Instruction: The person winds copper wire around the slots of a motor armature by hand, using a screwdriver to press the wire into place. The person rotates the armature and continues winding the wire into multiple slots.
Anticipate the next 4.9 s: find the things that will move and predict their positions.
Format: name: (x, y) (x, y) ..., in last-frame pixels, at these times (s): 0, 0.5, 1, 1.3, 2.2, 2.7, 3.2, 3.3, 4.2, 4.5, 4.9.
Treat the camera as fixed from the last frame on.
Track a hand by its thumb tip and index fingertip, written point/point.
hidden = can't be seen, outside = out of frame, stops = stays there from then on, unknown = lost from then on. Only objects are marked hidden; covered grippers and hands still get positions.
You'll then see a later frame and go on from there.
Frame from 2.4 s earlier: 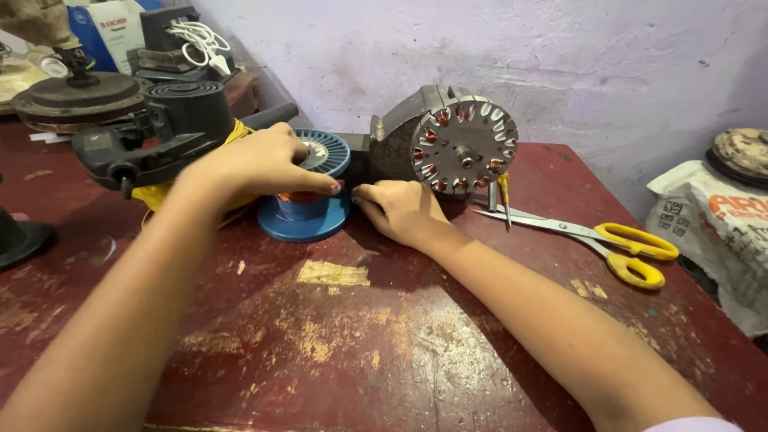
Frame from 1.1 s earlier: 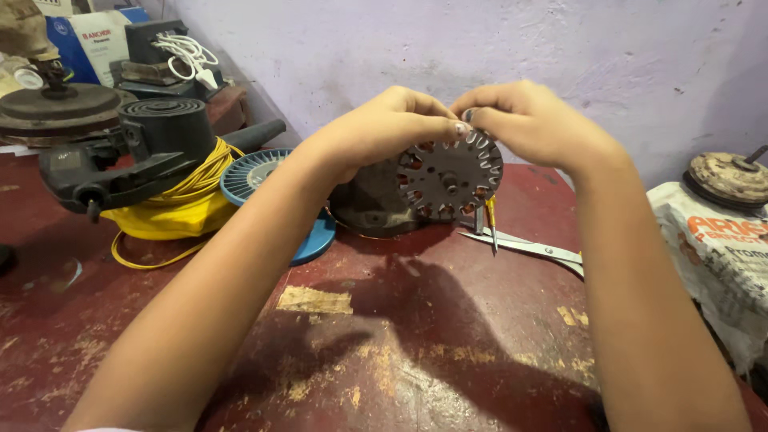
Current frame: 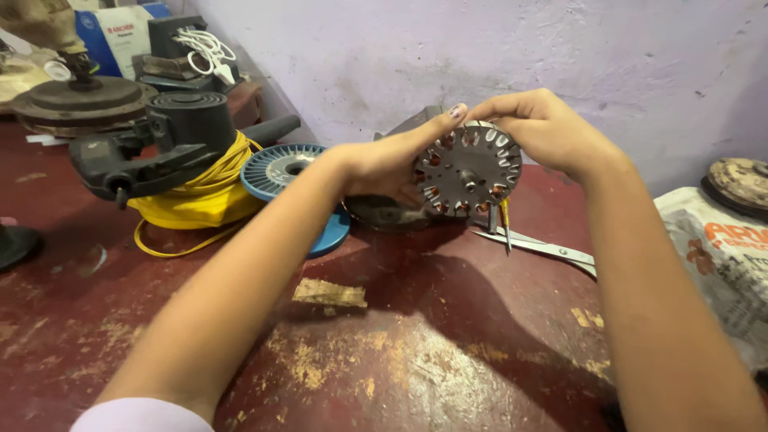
thin copper wire strand: (466, 120) (446, 121) (439, 115) (439, 118) (444, 118) (447, 116) (451, 119) (459, 117) (469, 122) (483, 130) (475, 148)
left hand: (447, 106)/(459, 148) (420, 84)/(408, 144) (411, 110)/(392, 134) (406, 121)/(389, 138) (407, 118)/(387, 125) (433, 101)/(418, 102) (429, 113)/(412, 115) (432, 109)/(411, 111) (472, 114)/(459, 133) (485, 133)/(467, 158) (485, 186)/(460, 205)
right hand: (492, 125)/(467, 123) (495, 125)/(467, 123) (489, 104)/(470, 104) (483, 117)/(467, 113) (488, 107)/(469, 127) (485, 106)/(469, 123) (476, 122)/(474, 131) (476, 122)/(475, 132) (468, 112)/(457, 116) stops

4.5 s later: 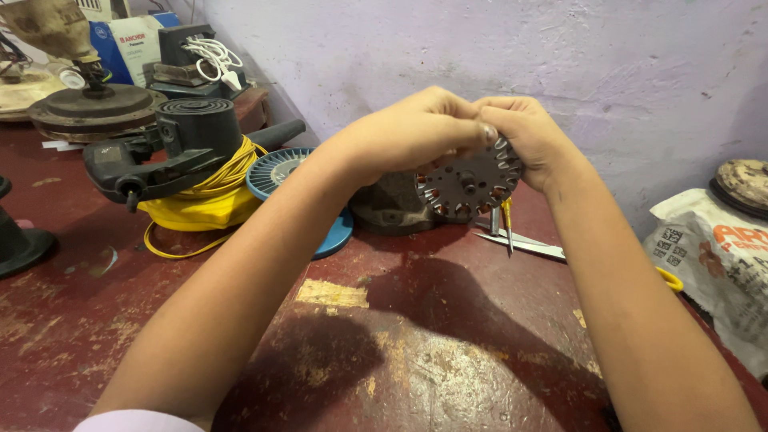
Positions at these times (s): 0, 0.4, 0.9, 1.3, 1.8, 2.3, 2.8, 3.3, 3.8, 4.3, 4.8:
thin copper wire strand: (487, 133) (479, 152) (491, 170) (500, 178) (478, 191) (490, 182) (500, 136) (489, 132) (484, 124) stops
left hand: (489, 136)/(471, 162) (489, 189)/(464, 208) (492, 204)/(470, 220) (485, 249)/(483, 239) (481, 266)/(497, 233) (452, 187)/(449, 183) (477, 140)/(472, 128) (474, 135)/(472, 130) (462, 141)/(473, 127) (461, 141)/(473, 125) (463, 141)/(476, 116)
right hand: (476, 121)/(464, 124) (478, 119)/(463, 122) (493, 113)/(468, 118) (510, 143)/(505, 151) (479, 179)/(502, 182) (517, 169)/(518, 182) (527, 135)/(531, 136) (513, 101)/(507, 116) (502, 115)/(499, 121) (496, 113)/(497, 120) (488, 118)/(483, 132)

